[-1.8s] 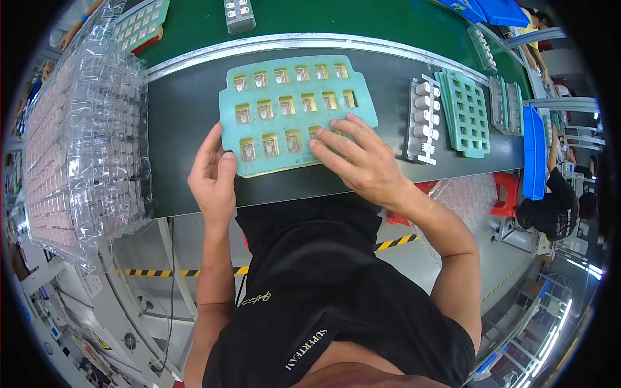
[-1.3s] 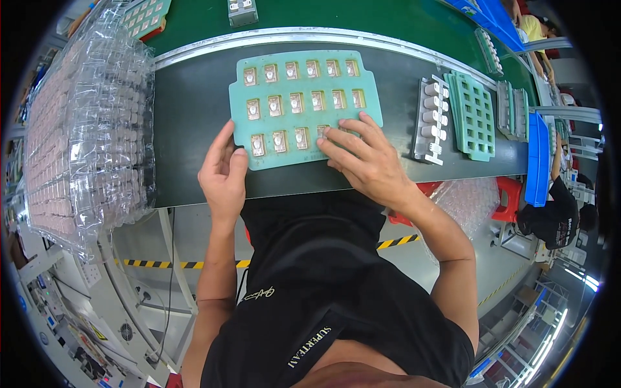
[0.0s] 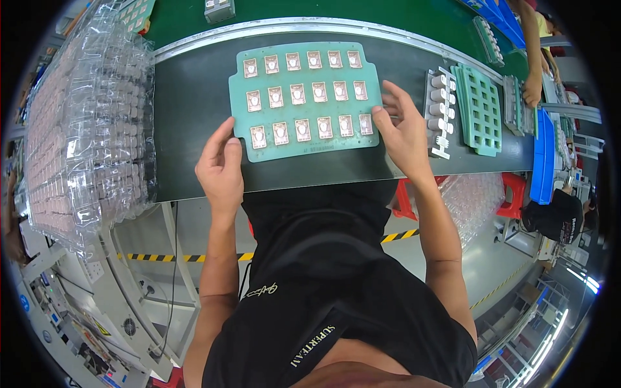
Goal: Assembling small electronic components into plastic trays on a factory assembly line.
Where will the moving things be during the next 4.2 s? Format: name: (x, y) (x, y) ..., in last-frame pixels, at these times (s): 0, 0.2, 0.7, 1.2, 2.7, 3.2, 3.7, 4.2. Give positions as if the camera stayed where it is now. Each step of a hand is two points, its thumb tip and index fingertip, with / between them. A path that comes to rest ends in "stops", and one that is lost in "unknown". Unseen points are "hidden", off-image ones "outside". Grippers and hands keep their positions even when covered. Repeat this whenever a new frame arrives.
green perforated cover plate: (304, 99) (302, 100) (257, 81) outside outside stops
yellow tray filled with parts: hidden hidden hidden (330, 10) outside stops
metal component holder rack: (219, 9) (219, 9) (219, 9) (219, 9) (187, 4) (183, 74) (193, 96) (193, 96)
left hand: (234, 139)/(228, 118) (231, 139)/(228, 117) (213, 111)/(218, 93) (208, 49)/(198, 40) (202, 24)/(177, 14) (207, 102)/(176, 90) (241, 152)/(215, 132) (260, 157)/(238, 127)
right hand: (375, 106)/(378, 90) (371, 104)/(363, 103) (384, 71)/(372, 73) outside (390, 42)/(386, 37) (376, 71)/(371, 63) (364, 87)/(364, 75) (353, 76)/(362, 60)

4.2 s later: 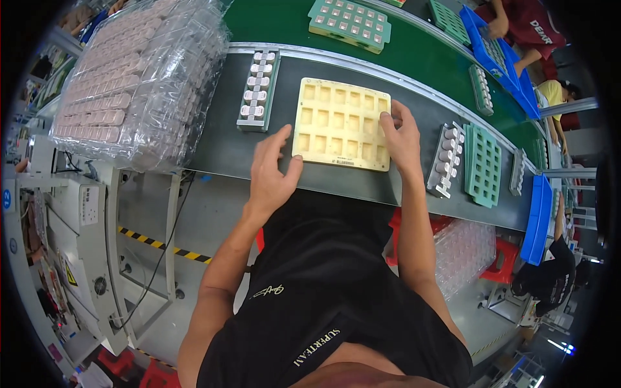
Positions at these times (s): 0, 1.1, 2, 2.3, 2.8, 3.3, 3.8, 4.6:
metal component holder rack: (445, 160) (461, 155) (427, 151) stops
metal component holder rack: (258, 90) (270, 85) (261, 88) stops
small pink component: hidden hidden hidden hidden (412, 155) (404, 143) (312, 93) hidden
small pink component: hidden hidden hidden (437, 149) (440, 153) (406, 131) (357, 105) (348, 97)
left hand: (297, 156)/(288, 126) (269, 127)/(244, 99) (397, 163)/(409, 149) (410, 160)/(419, 154) (403, 145)/(411, 135) (390, 145)/(398, 135) (301, 95)/(311, 86) (336, 101)/(345, 90)
right hand: (385, 115)/(394, 105) (435, 165)/(452, 152) (419, 162)/(438, 150) (434, 167)/(439, 160) (434, 152)/(442, 149) (447, 151)/(449, 147) (357, 110)/(355, 96) (352, 103)/(351, 85)

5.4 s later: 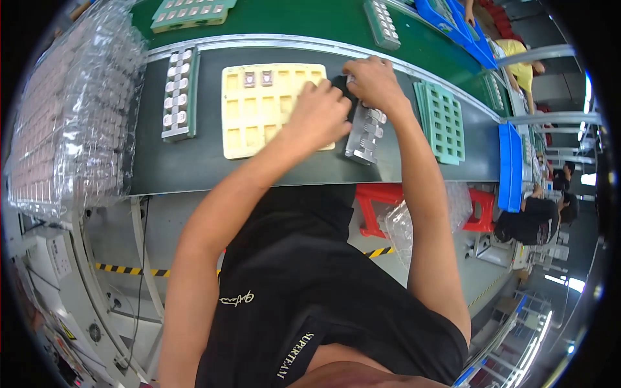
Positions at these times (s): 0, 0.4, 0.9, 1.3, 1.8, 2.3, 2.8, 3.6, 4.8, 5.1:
small pink component: (351, 78) (307, 63) (291, 76) (286, 76) stops
small pink component: hidden hidden hidden hidden hidden (377, 117) (397, 103) (314, 76) stops
small pink component: hidden hidden hidden hidden hidden hidden hidden hidden (397, 104) (412, 87)
left hand: (341, 119)/(339, 108) (289, 95)/(295, 76) (233, 86)/(240, 65) (231, 84)/(242, 66) (228, 83)/(239, 66) (290, 80)/(300, 65) (372, 98)/(362, 91) (297, 65)/(295, 64) (376, 135)/(374, 126) (390, 133)/(386, 121)
right hand: (355, 83)/(349, 67) (306, 71)/(305, 52) (291, 79)/(285, 67) (286, 82)/(279, 68) (374, 87)/(377, 70) (375, 117)/(377, 112) (402, 103)/(399, 96) (315, 66)/(315, 67) (400, 99)/(399, 98) (419, 90)/(416, 83)

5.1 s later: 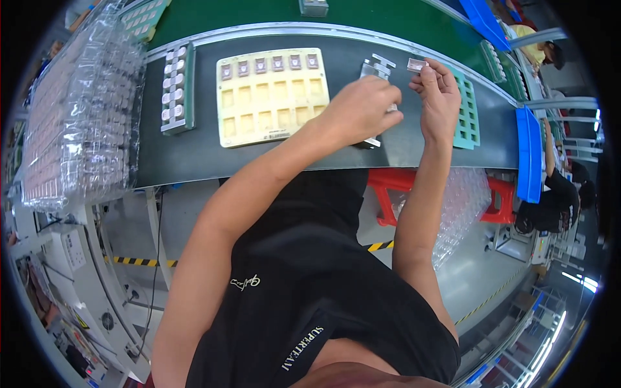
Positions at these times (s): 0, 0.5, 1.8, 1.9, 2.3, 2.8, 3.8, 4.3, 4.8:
metal component holder rack: (375, 97) (375, 97) (373, 100) (372, 98) (371, 87) (421, 93) (498, 109) stops
small pink component: (415, 65) (249, 87) (246, 95) stops
small pink component: (392, 108) (226, 89) (227, 98) stops
left hand: (394, 114)/(390, 102) (237, 82)/(225, 84) (228, 106)/(230, 88) (233, 114)/(235, 95) (222, 120)/(223, 102) (215, 119)/(215, 102) (231, 115)/(228, 98) (241, 110)/(237, 94) (237, 113)/(234, 98)
right hand: (423, 68)/(421, 60) (251, 88)/(252, 78) (352, 125)/(390, 99) (353, 127)/(385, 98) (368, 117)/(391, 88) (438, 106)/(453, 89) (482, 99)/(489, 93) (411, 122)/(415, 113) (408, 125)/(413, 115)

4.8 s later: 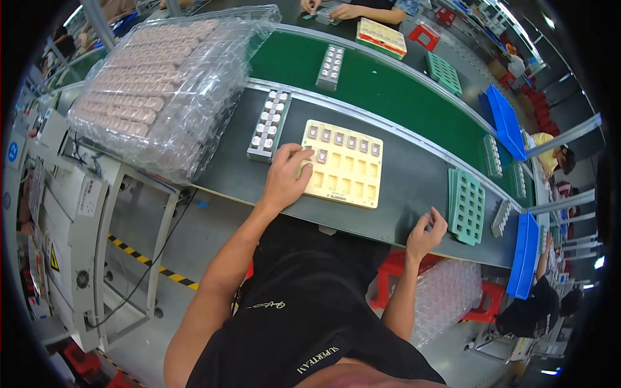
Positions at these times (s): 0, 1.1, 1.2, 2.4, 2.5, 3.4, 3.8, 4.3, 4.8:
metal component holder rack: (269, 124) (270, 119) (274, 119) (274, 126) (273, 135) (265, 146) (271, 148) (276, 141) (276, 141)
narrow green strip: (281, 126) (274, 121) (278, 121) (283, 130) (282, 138) (282, 145) (291, 146) (319, 125) (340, 123)
narrow green strip: hidden hidden hidden hidden hidden hidden (265, 152) (243, 138) (335, 123)
left hand: (309, 167)/(311, 154) (262, 139)/(248, 115) (264, 139)/(250, 115) (272, 159)/(254, 130) (273, 171)/(254, 141) (258, 142)/(258, 137) (268, 145)/(266, 133) (242, 144)/(239, 125) (323, 144)/(319, 123)
right hand: (428, 217)/(433, 210) (422, 216)/(429, 210) (422, 216)/(429, 210) (422, 214)/(429, 207) (422, 215)/(429, 207) (281, 143)/(286, 139) (284, 145)/(293, 137) (314, 127)/(322, 117) (334, 152)/(339, 124)

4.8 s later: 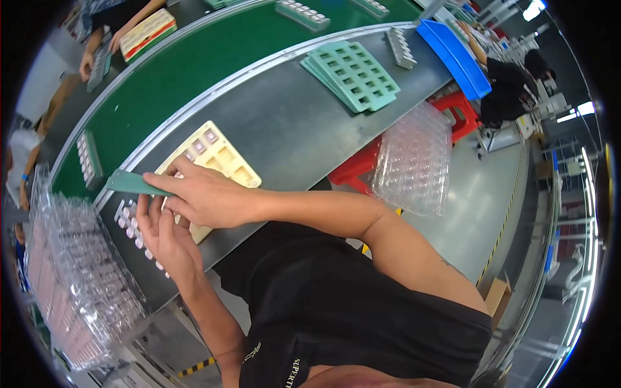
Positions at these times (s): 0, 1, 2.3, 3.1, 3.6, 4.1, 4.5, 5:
narrow green strip: (146, 182) (384, 45) (397, 49) stops
narrow green strip: (144, 188) (385, 46) (398, 50) stops
left hand: (161, 205)/(146, 188) (135, 234)/(111, 221) (143, 258)/(133, 251) (144, 264)/(138, 256) (145, 262)/(139, 255) (145, 262)/(139, 255) (146, 263)/(139, 257) (138, 251)/(131, 244)
right hand: (171, 204)/(150, 179) (385, 61)/(389, 54) (238, 70)/(234, 61) (229, 86)/(226, 77) (228, 89)/(225, 80) (227, 87)/(224, 80) (227, 89)/(224, 82) (230, 84)/(225, 77)

